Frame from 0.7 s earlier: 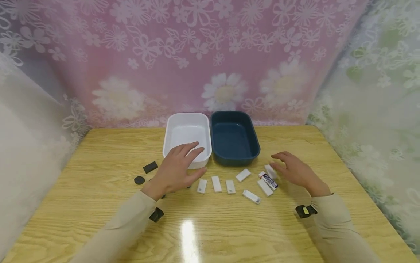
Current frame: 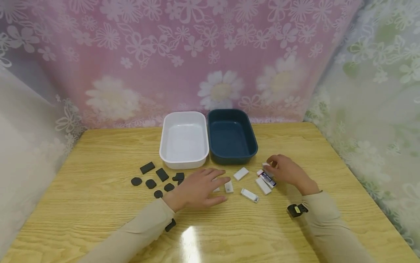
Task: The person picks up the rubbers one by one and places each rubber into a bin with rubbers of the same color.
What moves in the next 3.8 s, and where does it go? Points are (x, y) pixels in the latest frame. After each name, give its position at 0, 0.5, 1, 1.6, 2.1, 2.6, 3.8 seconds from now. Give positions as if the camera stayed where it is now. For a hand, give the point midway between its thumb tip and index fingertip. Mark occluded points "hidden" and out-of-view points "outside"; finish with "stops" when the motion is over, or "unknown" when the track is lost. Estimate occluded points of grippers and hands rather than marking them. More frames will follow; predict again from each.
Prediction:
white rectangular eraser: (266, 166) (267, 166) (267, 166) (267, 166) (269, 159) (261, 136) (228, 135)
left hand: (232, 187) (232, 188) (231, 187) (231, 172) (234, 166) (231, 147) (225, 131)
right hand: (270, 165) (270, 166) (271, 169) (271, 170) (273, 163) (265, 140) (234, 137)

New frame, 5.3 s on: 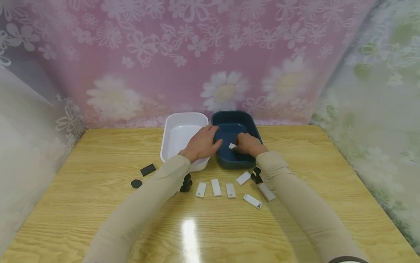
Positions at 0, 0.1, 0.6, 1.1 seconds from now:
right hand: (239, 150) (240, 150) (249, 143) (263, 148)

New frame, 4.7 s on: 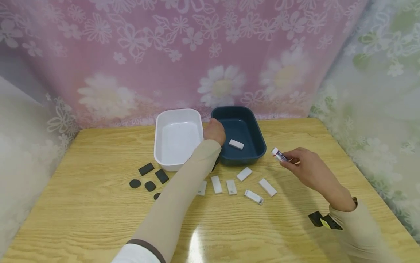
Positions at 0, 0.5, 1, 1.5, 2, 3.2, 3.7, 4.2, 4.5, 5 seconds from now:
eraser with dark printed sleeve: (280, 156) (257, 136) (239, 133) (236, 134) stops
right hand: (284, 162) (263, 140) (245, 137) (242, 135) (241, 138) (245, 137) (268, 152) (268, 178) (268, 187) (268, 188)

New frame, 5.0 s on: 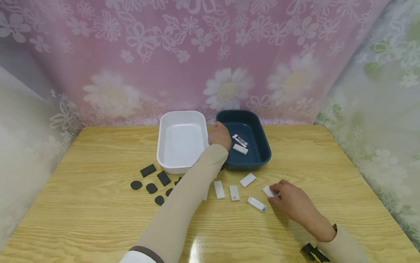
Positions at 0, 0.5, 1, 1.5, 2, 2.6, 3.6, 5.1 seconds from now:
white rectangular eraser: (269, 192) (270, 192) (272, 175) (257, 147) (241, 152) (236, 157) (237, 155) (240, 155)
right hand: (273, 195) (275, 192) (276, 176) (263, 150) (247, 154) (242, 156) (243, 154) (254, 184)

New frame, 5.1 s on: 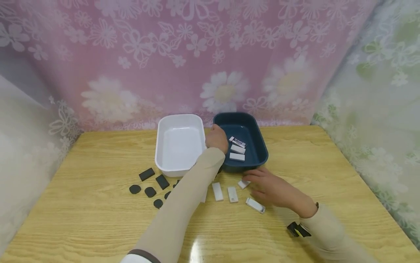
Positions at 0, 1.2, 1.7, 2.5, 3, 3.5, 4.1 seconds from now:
white rectangular eraser: (244, 183) (244, 185) (250, 153) (246, 146) hidden hidden hidden
right hand: (251, 185) (251, 186) (257, 157) (252, 148) (254, 149) (254, 153) (253, 153)

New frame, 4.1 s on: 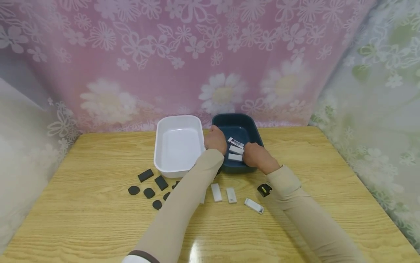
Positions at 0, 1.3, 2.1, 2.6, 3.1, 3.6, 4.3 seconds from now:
long white eraser with blue mark: (254, 206) (254, 206) (253, 203) (253, 166) (238, 151) (231, 160) (233, 162)
right hand: (251, 154) (257, 200) (257, 204) (258, 170) (243, 153) (239, 161) (240, 163)

